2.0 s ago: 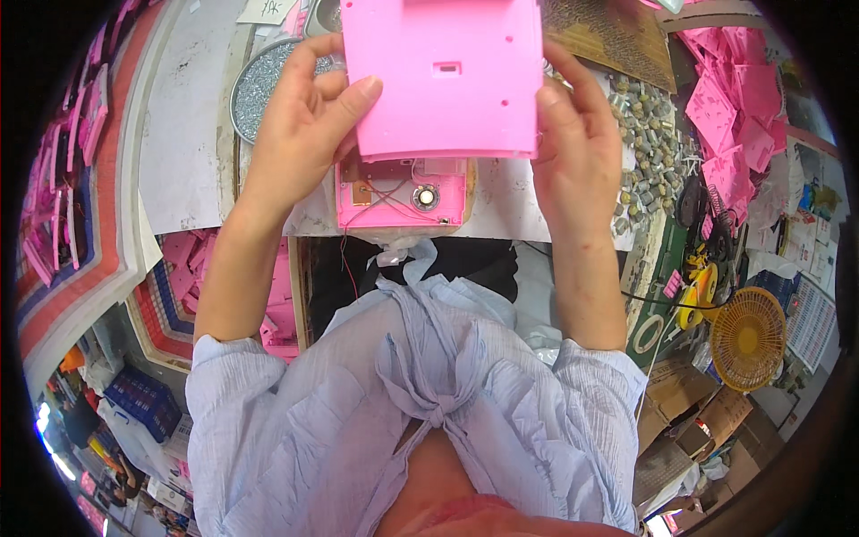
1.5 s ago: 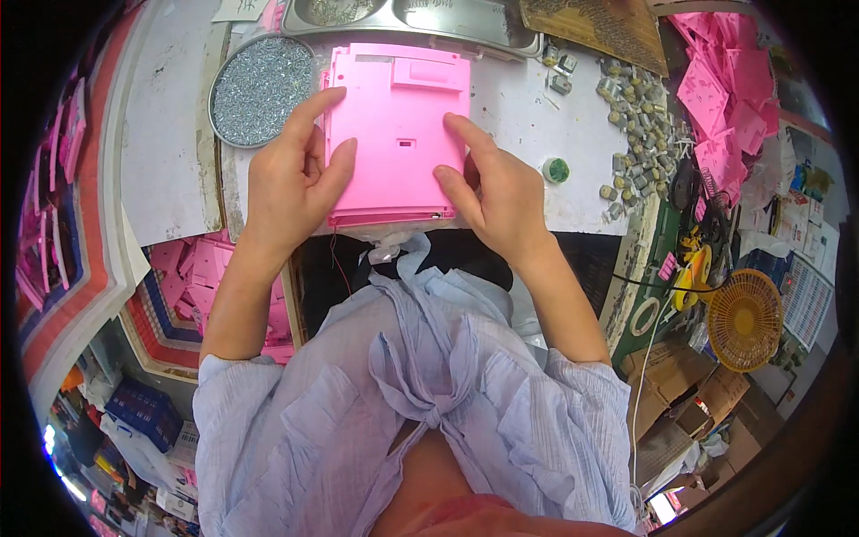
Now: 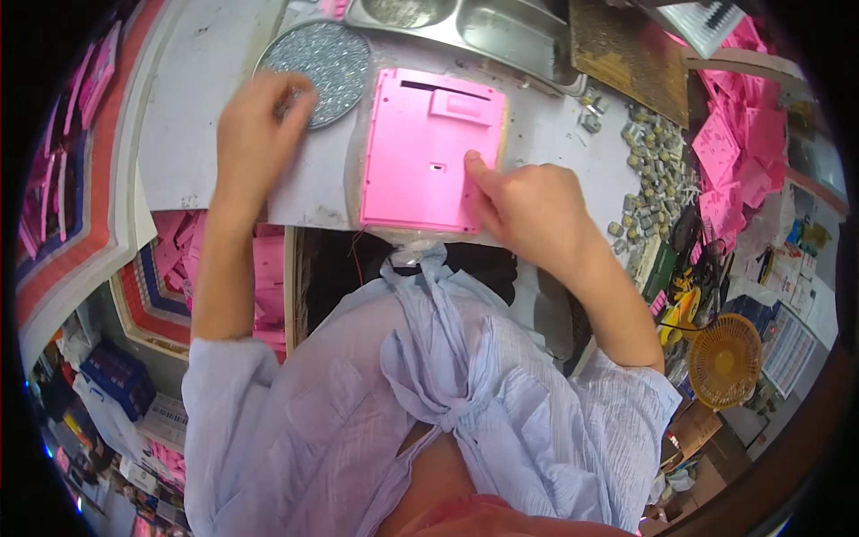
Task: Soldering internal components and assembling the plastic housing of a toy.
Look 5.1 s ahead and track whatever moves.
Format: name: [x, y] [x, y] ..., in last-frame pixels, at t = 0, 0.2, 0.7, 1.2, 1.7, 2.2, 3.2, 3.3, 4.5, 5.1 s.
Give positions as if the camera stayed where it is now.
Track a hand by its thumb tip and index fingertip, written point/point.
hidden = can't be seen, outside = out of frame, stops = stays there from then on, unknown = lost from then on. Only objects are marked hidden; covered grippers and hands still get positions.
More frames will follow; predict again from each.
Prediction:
left hand: [316, 109]/[314, 95] [304, 82]/[294, 81] [297, 111]/[296, 114] [384, 99]/[373, 93] [442, 174]/[433, 175] [423, 165]/[418, 165] [407, 119]/[408, 105] [384, 101]/[382, 88] [436, 195]/[448, 181] [423, 173]/[434, 157]
right hand: [479, 195]/[470, 162] [486, 184]/[496, 175] [329, 55]/[334, 48] [378, 22]/[387, 14] [461, 181]/[472, 165] [506, 154]/[505, 137] [486, 93]/[495, 92] [486, 93]/[494, 91] [525, 140]/[528, 128] [563, 155]/[569, 145]

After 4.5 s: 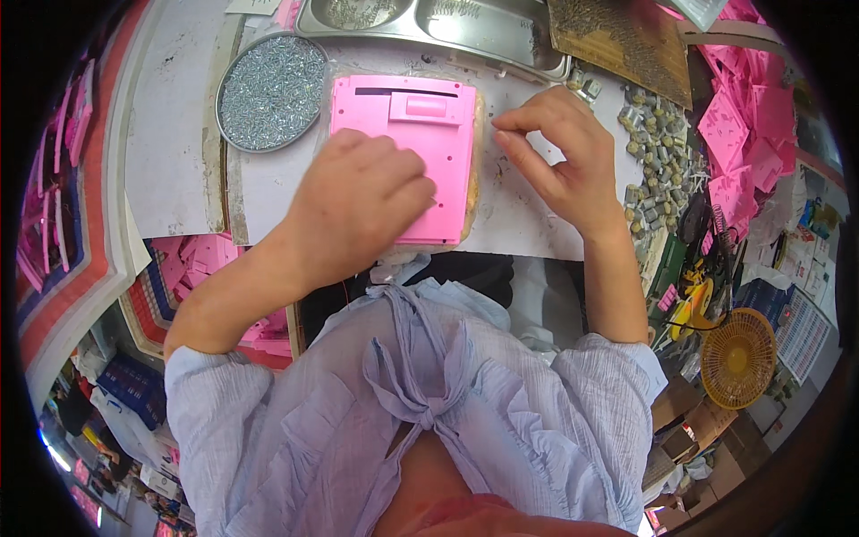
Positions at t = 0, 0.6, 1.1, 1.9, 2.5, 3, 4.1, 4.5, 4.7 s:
gray electric screwdriver: hidden hidden hidden [664, 322] [639, 320] [574, 357] [674, 179] [584, 35] [630, 33]
left hand: [410, 205]/[420, 190] [394, 182]/[403, 165] [258, 84]/[245, 87] [422, 215]/[411, 205] [422, 228]/[408, 215] [402, 206]/[394, 192] [405, 214]/[390, 205] [409, 220]/[399, 206] [409, 213]/[404, 198]
right hand: [503, 138]/[504, 125] [546, 152]/[552, 140] unknown

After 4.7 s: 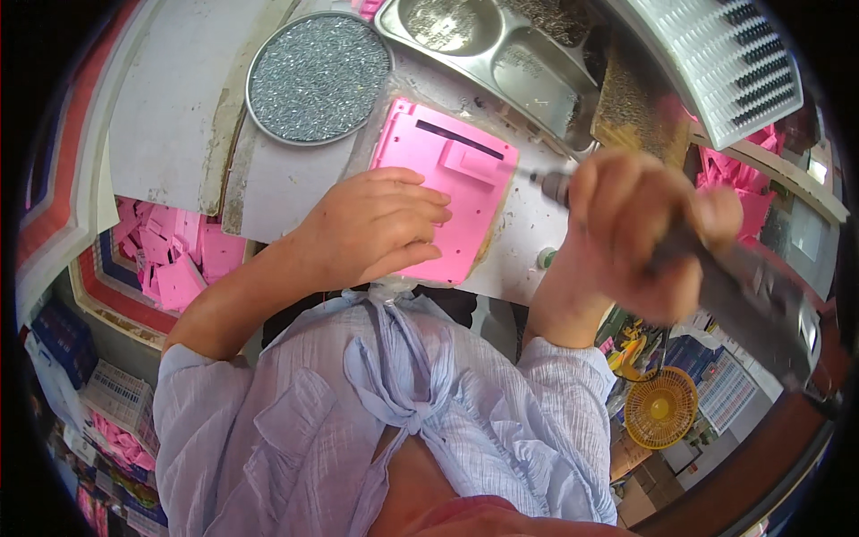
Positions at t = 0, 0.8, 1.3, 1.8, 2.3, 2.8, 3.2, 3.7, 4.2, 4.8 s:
gray electric screwdriver: [705, 268] [704, 292] [698, 210] [660, 209] [685, 263] [632, 254] [591, 116] [566, 171] [552, 311] [491, 381]
left hand: [424, 251]/[424, 237] [386, 163]/[382, 136] [291, 88]/[282, 85] [396, 204]/[395, 194] [401, 202]/[407, 186] [381, 202]/[376, 186] [304, 151]/[285, 172] [340, 164]/[332, 151] [381, 195]/[381, 177] [365, 215]/[359, 196]
right hand: [658, 274]/[669, 199] [657, 334]/[662, 279] [643, 220]/[641, 166] [562, 170]/[581, 161] [680, 352]/[680, 247] [611, 335]/[577, 226] [432, 87]/[473, 64] [410, 131]/[448, 120] [526, 346]/[489, 236] [469, 392]/[444, 297]

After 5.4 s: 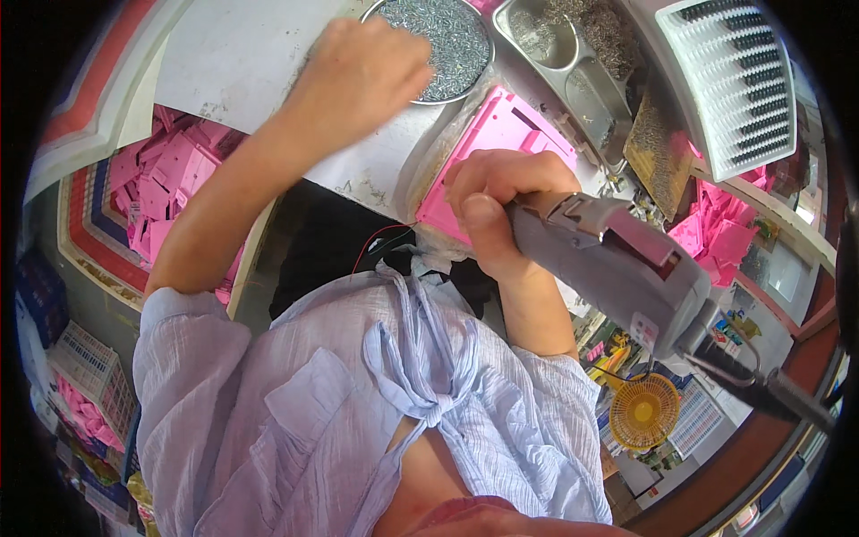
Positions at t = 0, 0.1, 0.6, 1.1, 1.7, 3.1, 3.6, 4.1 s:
pink plastic back cover: [494, 141] [494, 141] [494, 141] [494, 141] [494, 141] [410, 127] hidden hidden
gray electric screwdriver: [591, 258] [606, 258] [648, 308] [553, 342] [672, 279] [709, 354] [722, 292] [730, 266]
left hand: [425, 86]/[411, 70] [431, 147]/[423, 132] [435, 206]/[449, 193] [434, 209]/[470, 183] [489, 197]/[523, 191] [339, 129]/[324, 101] [229, 194]/[233, 187] unknown
right hand: [454, 200]/[486, 187] [476, 212]/[501, 183] [582, 313]/[580, 243] [426, 266]/[452, 259] [633, 234]/[643, 211] [701, 348]/[714, 322] [696, 279]/[699, 242] [694, 280]/[728, 286]

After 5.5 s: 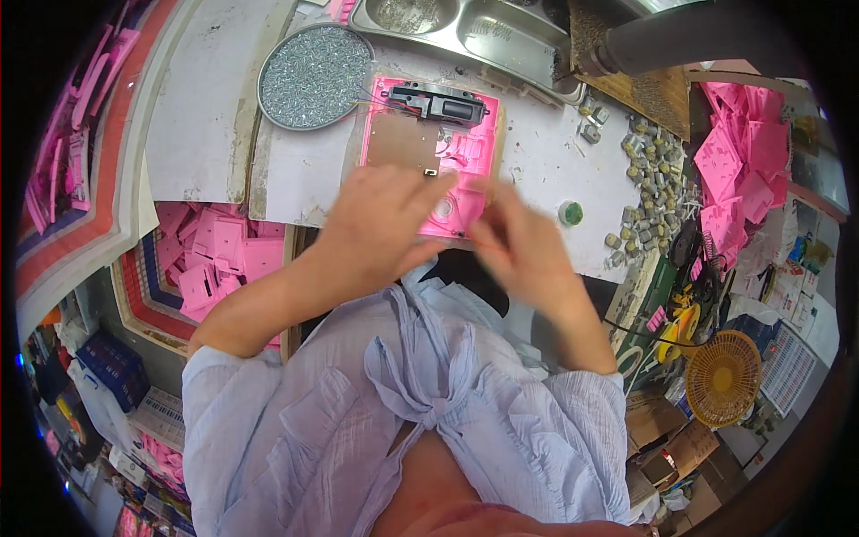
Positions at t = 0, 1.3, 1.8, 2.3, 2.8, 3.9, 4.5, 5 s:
small round black wheel component: hidden hidden hidden [738, 62] [445, 208] stops
left hand: [433, 244]/[451, 192] [363, 238]/[363, 228] [362, 239]/[360, 228] [360, 235]/[360, 224] [358, 234]/[361, 221] [348, 227]/[363, 208] [515, 47]/[519, 40] [462, 17]/[472, 14]
right hand: [476, 230]/[473, 194] [660, 54]/[666, 48] outside [742, 66]/[744, 67] [449, 213]/[443, 197] [608, 130]/[612, 124] [620, 197]/[624, 184] [676, 374]/[686, 368]

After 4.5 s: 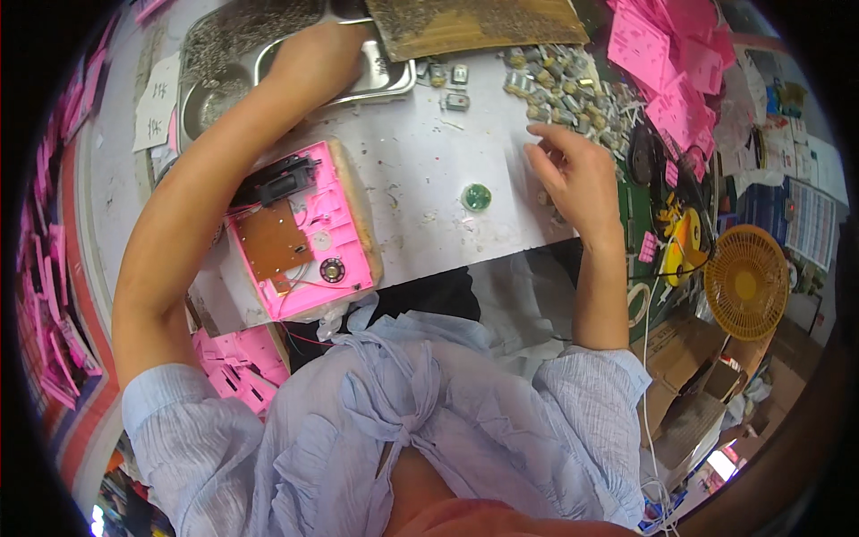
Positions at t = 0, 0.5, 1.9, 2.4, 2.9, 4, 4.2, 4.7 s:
bunch of small white plastic parts: hidden hidden hidden hidden [670, 379] [694, 395] [691, 396] [736, 399]
left hand: [351, 58]/[354, 47] [288, 62]/[296, 53] [279, 85]/[286, 77] [301, 81]/[307, 74] [264, 72]/[271, 63] [267, 86]/[274, 79] [257, 88]/[264, 80] [254, 88]/[260, 80]
right hand: [532, 151]/[533, 133] [681, 317]/[692, 305] [641, 344]/[647, 336] [630, 350]/[638, 339] [660, 376]/[662, 365] [689, 385]/[689, 379] [690, 388]/[691, 382] [730, 397]/[739, 377]

